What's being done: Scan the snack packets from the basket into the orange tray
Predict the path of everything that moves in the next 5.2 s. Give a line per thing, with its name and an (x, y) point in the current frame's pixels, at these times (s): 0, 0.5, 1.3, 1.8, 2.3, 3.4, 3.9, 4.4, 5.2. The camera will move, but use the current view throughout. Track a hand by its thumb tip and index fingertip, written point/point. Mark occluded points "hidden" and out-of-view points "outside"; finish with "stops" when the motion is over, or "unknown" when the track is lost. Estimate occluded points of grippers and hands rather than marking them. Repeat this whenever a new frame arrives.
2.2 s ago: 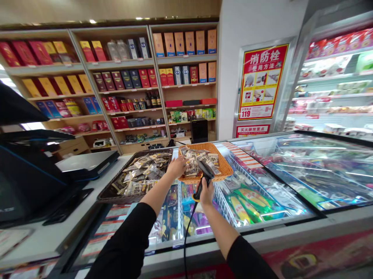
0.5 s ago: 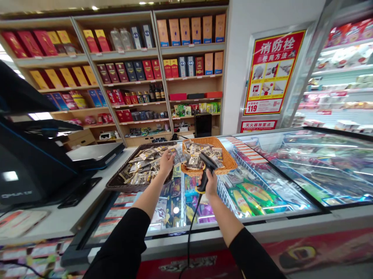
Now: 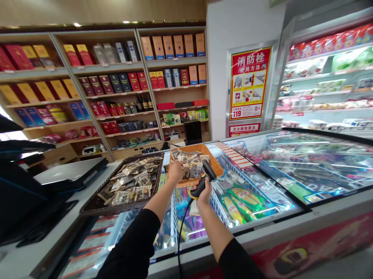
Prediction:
black and yellow barcode scanner: (205, 175) (184, 185) (184, 185) (184, 184) (180, 187) (190, 181) (208, 177) (197, 179) (177, 185)
clear snack packet with tan edges: hidden hidden (148, 179) (156, 177) (148, 173) (170, 168) hidden hidden hidden
left hand: (185, 169)/(185, 163) (147, 184)/(142, 184) (151, 186)/(149, 173) (156, 183)/(155, 181) (149, 178)/(146, 175) (162, 173)/(165, 168) (198, 177)/(197, 178) (143, 189)/(145, 184) (153, 168)/(154, 167)
right hand: (207, 177)/(202, 178) (183, 188)/(184, 190) (184, 188)/(184, 192) (183, 188)/(183, 191) (177, 194)/(179, 197) (188, 183)/(189, 187) (209, 178)/(207, 181) (196, 180)/(196, 185) (175, 194)/(177, 198)

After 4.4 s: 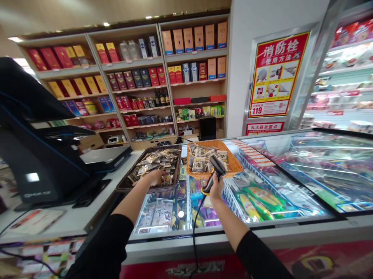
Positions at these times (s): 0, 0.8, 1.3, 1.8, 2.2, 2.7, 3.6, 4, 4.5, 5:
black and yellow barcode scanner: (215, 170) (196, 175) (193, 176) (225, 169) (224, 170) (212, 170) (209, 172) (202, 175) (185, 182) (214, 171)
clear snack packet with tan edges: hidden (174, 159) (176, 161) (192, 150) hidden hidden hidden hidden hidden hidden
clear snack packet with tan edges: hidden hidden hidden hidden hidden hidden (169, 174) (165, 167) (164, 166) (180, 154)
left hand: (164, 175)/(165, 171) (173, 158)/(174, 157) (173, 158)/(174, 158) (195, 156)/(198, 152) (205, 166)/(206, 163) (165, 182)/(166, 173) (172, 182)/(170, 172) (167, 166)/(166, 164) (164, 162)/(163, 161) (178, 155)/(177, 153)
right hand: (215, 172)/(214, 177) (195, 182)/(196, 186) (191, 183)/(193, 188) (225, 171)/(221, 173) (224, 171)/(222, 175) (211, 173)/(210, 174) (209, 174)/(209, 178) (200, 180)/(201, 183) (185, 192)/(186, 190) (213, 173)/(212, 175)

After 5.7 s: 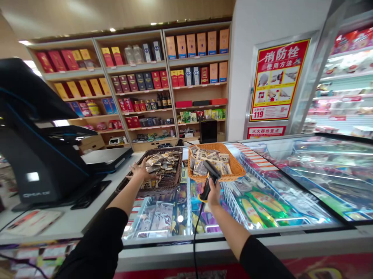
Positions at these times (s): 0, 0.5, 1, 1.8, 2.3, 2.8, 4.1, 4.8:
black and yellow barcode scanner: (210, 175) (206, 175) (206, 177) (194, 182) (204, 178) (219, 174) (193, 180) (213, 175)
clear snack packet with tan edges: hidden hidden (169, 168) (175, 162) (180, 166) (197, 162) hidden hidden
clear snack packet with tan edges: hidden hidden hidden hidden hidden hidden (170, 167) (183, 158)
left hand: (158, 177)/(145, 159) (162, 175)/(164, 163) (170, 171)/(169, 170) (173, 159)/(171, 158) (181, 163)/(180, 162) (201, 164)/(199, 159) (173, 165)/(168, 163) (182, 159)/(180, 154)
right hand: (210, 178)/(209, 179) (205, 179)/(205, 181) (206, 180)/(205, 183) (193, 189)/(194, 190) (202, 181)/(203, 185) (218, 175)/(217, 180) (192, 190)/(194, 192) (212, 177)/(210, 181)

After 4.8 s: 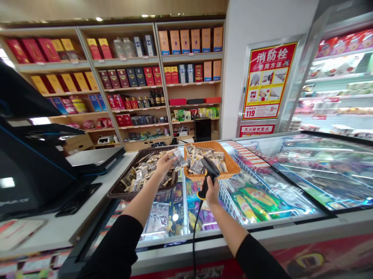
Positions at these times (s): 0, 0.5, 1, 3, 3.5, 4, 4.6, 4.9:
black and yellow barcode scanner: (209, 173) (212, 171) (208, 172) (216, 171) (214, 171) (210, 173) (191, 180) (193, 179)
clear snack packet with tan edges: (178, 157) (193, 159) hidden hidden hidden hidden hidden hidden
clear snack packet with tan edges: hidden hidden hidden hidden hidden (163, 163) (171, 164) (171, 164)
left hand: (178, 158)/(176, 153) (199, 168)/(199, 163) (166, 169)/(157, 164) (200, 169)/(198, 159) (184, 163)/(179, 156) (166, 167)/(162, 167) (173, 167)/(170, 164) (170, 166)/(170, 162)
right hand: (208, 176)/(207, 180) (212, 173)/(210, 177) (206, 175)/(206, 178) (214, 174)/(213, 178) (212, 175)/(211, 179) (208, 177)/(206, 181) (191, 186)/(191, 189) (194, 186)/(192, 187)

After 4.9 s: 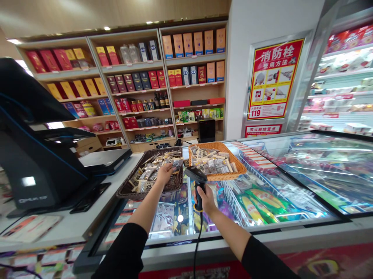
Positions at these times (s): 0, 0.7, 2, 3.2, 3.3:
black and yellow barcode scanner: (198, 180) (221, 172) (209, 175) (193, 182) (192, 181)
clear snack packet with tan edges: (176, 165) (203, 156) hidden hidden hidden
clear snack packet with tan edges: hidden hidden (169, 168) (174, 162) (174, 161)
left hand: (175, 167)/(175, 163) (207, 168)/(206, 153) (170, 169)/(170, 167) (171, 163)/(168, 163) (172, 163)/(168, 163)
right hand: (198, 186)/(197, 187) (220, 175)/(218, 178) (207, 182)/(206, 184) (193, 191)/(193, 192) (192, 191)/(192, 191)

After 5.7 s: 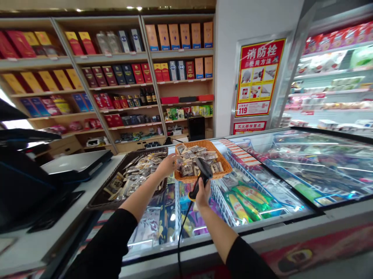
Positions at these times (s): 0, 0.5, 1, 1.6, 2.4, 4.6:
black and yellow barcode scanner: (202, 173) (196, 178) (196, 178) (195, 178) (189, 181) (180, 182)
clear snack packet with tan edges: hidden hidden (155, 183) (172, 163) (174, 163) hidden
left hand: (181, 165)/(181, 159) (152, 187)/(148, 183) (153, 188)/(149, 186) (169, 163)/(166, 161) (170, 168)/(168, 168) unknown
right hand: (200, 178)/(199, 181) (194, 183)/(195, 185) (193, 183)/(194, 186) (192, 184)/(192, 188) (188, 187)/(187, 191) (181, 192)/(181, 192)

